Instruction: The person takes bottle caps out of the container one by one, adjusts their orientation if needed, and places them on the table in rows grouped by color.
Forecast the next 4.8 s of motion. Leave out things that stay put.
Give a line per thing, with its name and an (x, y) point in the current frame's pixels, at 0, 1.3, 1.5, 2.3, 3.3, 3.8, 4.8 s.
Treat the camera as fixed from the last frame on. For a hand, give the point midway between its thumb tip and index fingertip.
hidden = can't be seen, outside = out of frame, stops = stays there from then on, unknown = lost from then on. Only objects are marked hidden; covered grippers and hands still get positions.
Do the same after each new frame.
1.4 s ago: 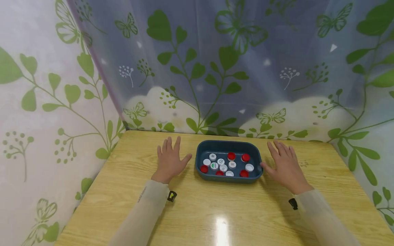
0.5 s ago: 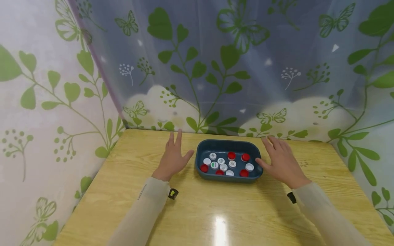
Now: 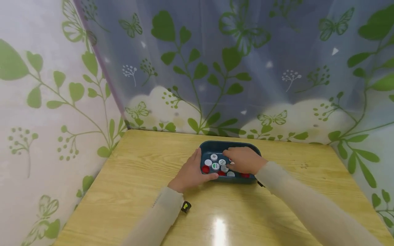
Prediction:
white bottle cap with green logo: (215, 166) (221, 169) (221, 170) (221, 169) (210, 202) (201, 209) (200, 211)
right hand: (225, 160) (219, 170) (221, 170) (221, 170) (208, 196) (200, 207) (199, 209)

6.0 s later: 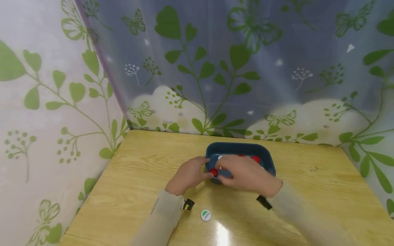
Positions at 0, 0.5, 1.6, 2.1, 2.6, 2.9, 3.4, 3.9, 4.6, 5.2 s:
white bottle cap with blue symbol: (230, 161) (230, 161) (228, 162) (228, 153) (225, 177) (224, 192) (222, 215) (219, 216) stops
right hand: (216, 173) (229, 157) (226, 160) (225, 157) (240, 208) (231, 215) (219, 211) (218, 212) stops

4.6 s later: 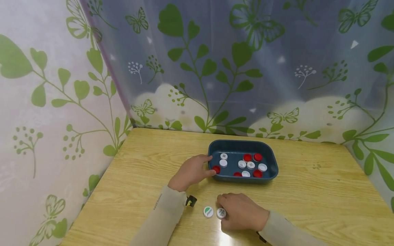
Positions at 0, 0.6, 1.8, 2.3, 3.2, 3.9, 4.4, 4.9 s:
white bottle cap with gray print: (242, 164) (242, 164) (242, 164) (241, 164) (241, 164) (241, 164) (234, 161) (247, 225)
right hand: (221, 211) (221, 211) (239, 163) (240, 163) (240, 161) (239, 161) (231, 161) (242, 220)

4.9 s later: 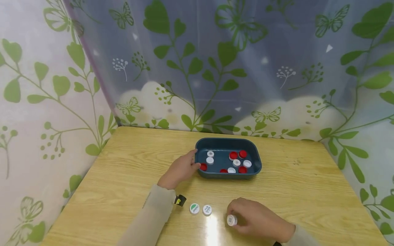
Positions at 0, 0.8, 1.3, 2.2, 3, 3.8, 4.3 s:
white bottle cap with gray print: (231, 220) (220, 211) (230, 209) (230, 210) (220, 207) stops
right hand: (227, 215) (216, 207) (218, 203) (223, 206) (215, 205) (218, 208) (218, 208)

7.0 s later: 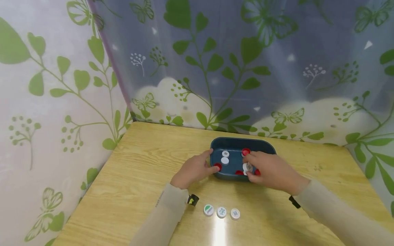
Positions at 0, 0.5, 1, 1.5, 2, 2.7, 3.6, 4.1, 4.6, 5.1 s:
white bottle cap with gray print: (247, 168) (253, 217) (250, 216) stops
right hand: (243, 170) (248, 214) (244, 213) (243, 212) (242, 210) (246, 146) (222, 159) stops

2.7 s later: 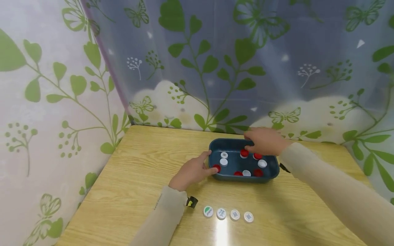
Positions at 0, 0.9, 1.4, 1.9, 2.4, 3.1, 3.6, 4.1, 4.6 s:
plain white bottle cap: (223, 162) (223, 162) (222, 163) (221, 163) (221, 162) (269, 224) (267, 220) stops
right hand: (244, 147) (220, 161) (219, 162) (220, 161) (219, 160) (261, 221) (258, 217) (256, 216) (252, 176)

